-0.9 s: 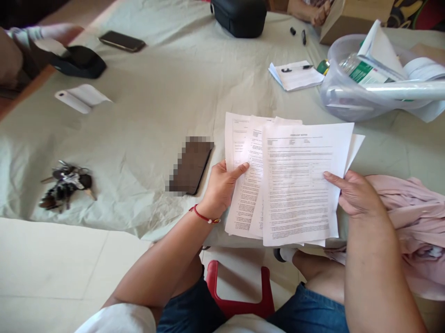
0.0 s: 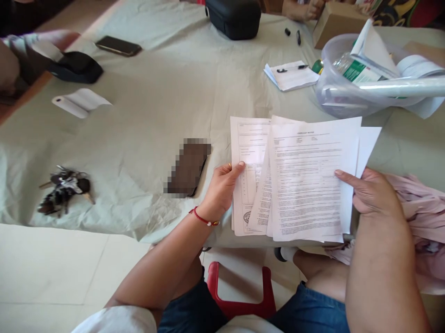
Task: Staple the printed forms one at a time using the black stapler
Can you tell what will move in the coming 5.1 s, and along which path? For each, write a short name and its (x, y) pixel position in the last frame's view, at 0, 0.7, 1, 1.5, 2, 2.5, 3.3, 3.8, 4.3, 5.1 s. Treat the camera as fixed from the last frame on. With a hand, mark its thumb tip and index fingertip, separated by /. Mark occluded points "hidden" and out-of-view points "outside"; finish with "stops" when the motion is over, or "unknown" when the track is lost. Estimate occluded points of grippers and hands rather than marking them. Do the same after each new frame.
stack of printed forms: (299, 179) (297, 181) (288, 185) (282, 187) (285, 186) (293, 184) (290, 180) (295, 178) (294, 179) (287, 177)
left hand: (252, 160)/(249, 168) (252, 163)/(251, 173) (253, 163)/(252, 173) (255, 162)/(253, 175) (257, 163)/(252, 179) unknown
right hand: (331, 171)/(333, 163) (328, 167)/(331, 161) (313, 169)/(315, 161) (306, 169)/(310, 165) (308, 168)/(309, 164) (323, 167)/(324, 162) (323, 164)/(329, 158) (325, 163)/(334, 160) (323, 165)/(330, 157) (316, 165)/(320, 160)

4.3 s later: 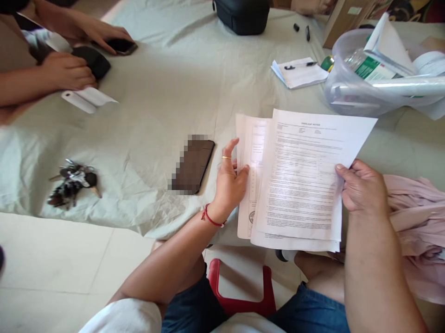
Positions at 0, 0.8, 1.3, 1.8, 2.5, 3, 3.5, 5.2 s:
stack of printed forms: (300, 179) (293, 178) (304, 177) (302, 176) (297, 177) (292, 180) (287, 178) (357, 273)
left hand: (253, 166)/(239, 142) (261, 164)/(252, 171) (256, 160)/(246, 164) unknown
right hand: (331, 165)/(337, 158) (323, 165)/(327, 161) (341, 166)/(350, 160) (333, 165)/(343, 158) (333, 161)/(340, 162) (330, 160)/(331, 164) (319, 158)/(323, 159) unknown

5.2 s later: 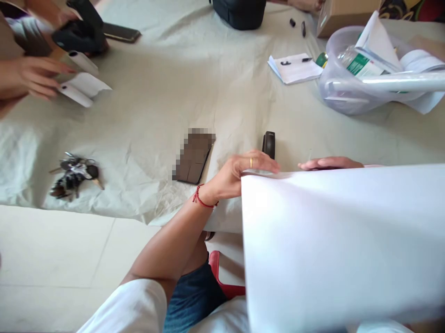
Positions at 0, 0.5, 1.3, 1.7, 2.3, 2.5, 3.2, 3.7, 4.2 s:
stack of printed forms: (341, 240) (322, 188) (304, 106) (286, 145) (280, 165) (276, 177) (292, 206) stops
left hand: (273, 190)/(276, 176) (270, 184)/(269, 180) (265, 158)/(268, 167) (246, 140)/(255, 149) (234, 136)/(242, 141) (243, 138)/(247, 148) (284, 170)/(279, 184) (284, 168)/(278, 183) (284, 169)/(275, 184)

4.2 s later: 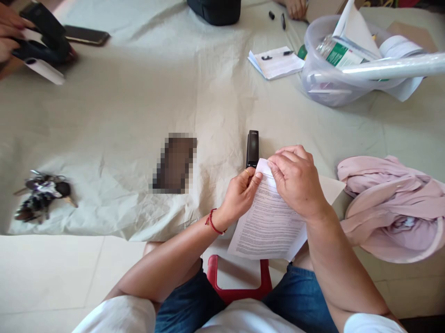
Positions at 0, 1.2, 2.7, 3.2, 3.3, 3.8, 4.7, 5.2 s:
left hand: (266, 171)/(260, 186) (257, 167)/(252, 181) (246, 166)/(239, 178) (249, 185)/(246, 190) (249, 185)/(246, 192) (249, 180)/(249, 185) (242, 182)/(244, 191) (242, 182)/(238, 192)
right hand: (272, 161)/(265, 172) (273, 160)/(264, 161) (298, 162)/(304, 164) (302, 173)/(307, 176) (302, 173)/(308, 176) (306, 171)/(310, 171) (289, 162)/(280, 155) (273, 174)/(248, 157)

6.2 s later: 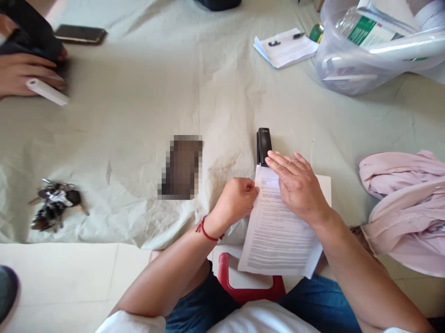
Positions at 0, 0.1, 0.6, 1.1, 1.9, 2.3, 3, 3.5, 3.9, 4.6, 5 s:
stack of printed forms: (285, 222) (283, 221) (288, 198) (286, 151) (276, 157) (292, 152) (278, 158) (282, 159) (284, 157) (289, 155) (292, 155)
left hand: (256, 190)/(255, 200) (258, 195)/(255, 205) (253, 170)/(247, 177) (245, 154)/(244, 165) (236, 155)/(242, 158) (240, 165)/(242, 161) (245, 163)/(238, 153) (234, 152)/(241, 156) (238, 154)/(244, 159) (250, 164)/(248, 163) (243, 164)/(243, 158)
right hand: (284, 172)/(262, 160) (288, 167)/(270, 156) (342, 166)/(330, 166) (313, 143)/(317, 139) (304, 151)/(307, 149) (341, 139)/(350, 135) (305, 155)/(309, 143) (307, 155)/(316, 139) (309, 153)/(317, 138) (309, 151)/(318, 145) (317, 149)/(323, 142)

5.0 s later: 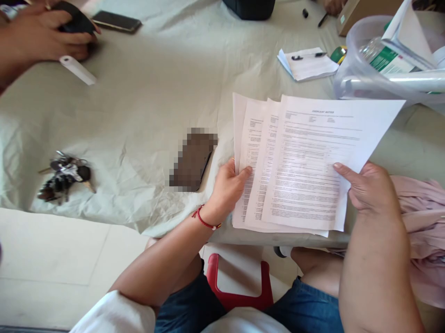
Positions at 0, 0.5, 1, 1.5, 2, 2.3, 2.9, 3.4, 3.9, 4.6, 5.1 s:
stack of printed forms: (305, 165) (308, 162) (311, 168) (310, 172) (314, 170) (307, 177) (312, 163) (298, 168) (296, 178) (322, 164) (303, 169)
left hand: (257, 166)/(256, 161) (257, 172)/(253, 159) (246, 163)/(232, 143) (256, 157)/(254, 173) (258, 183)/(259, 178) (269, 182)/(268, 189) (261, 173)/(255, 166) (261, 175)/(254, 164) (254, 163)/(256, 171) (264, 177)/(260, 171) (265, 173)/(255, 160)
right hand: (329, 163)/(334, 157) (344, 166)/(354, 157) (343, 165)/(353, 157) (335, 167)/(340, 156) (337, 166)/(342, 156) (331, 166)/(333, 158) (350, 164)/(355, 152) (329, 167)/(328, 158) (318, 169)/(325, 158) (358, 162)/(368, 156) (333, 164)/(338, 157)

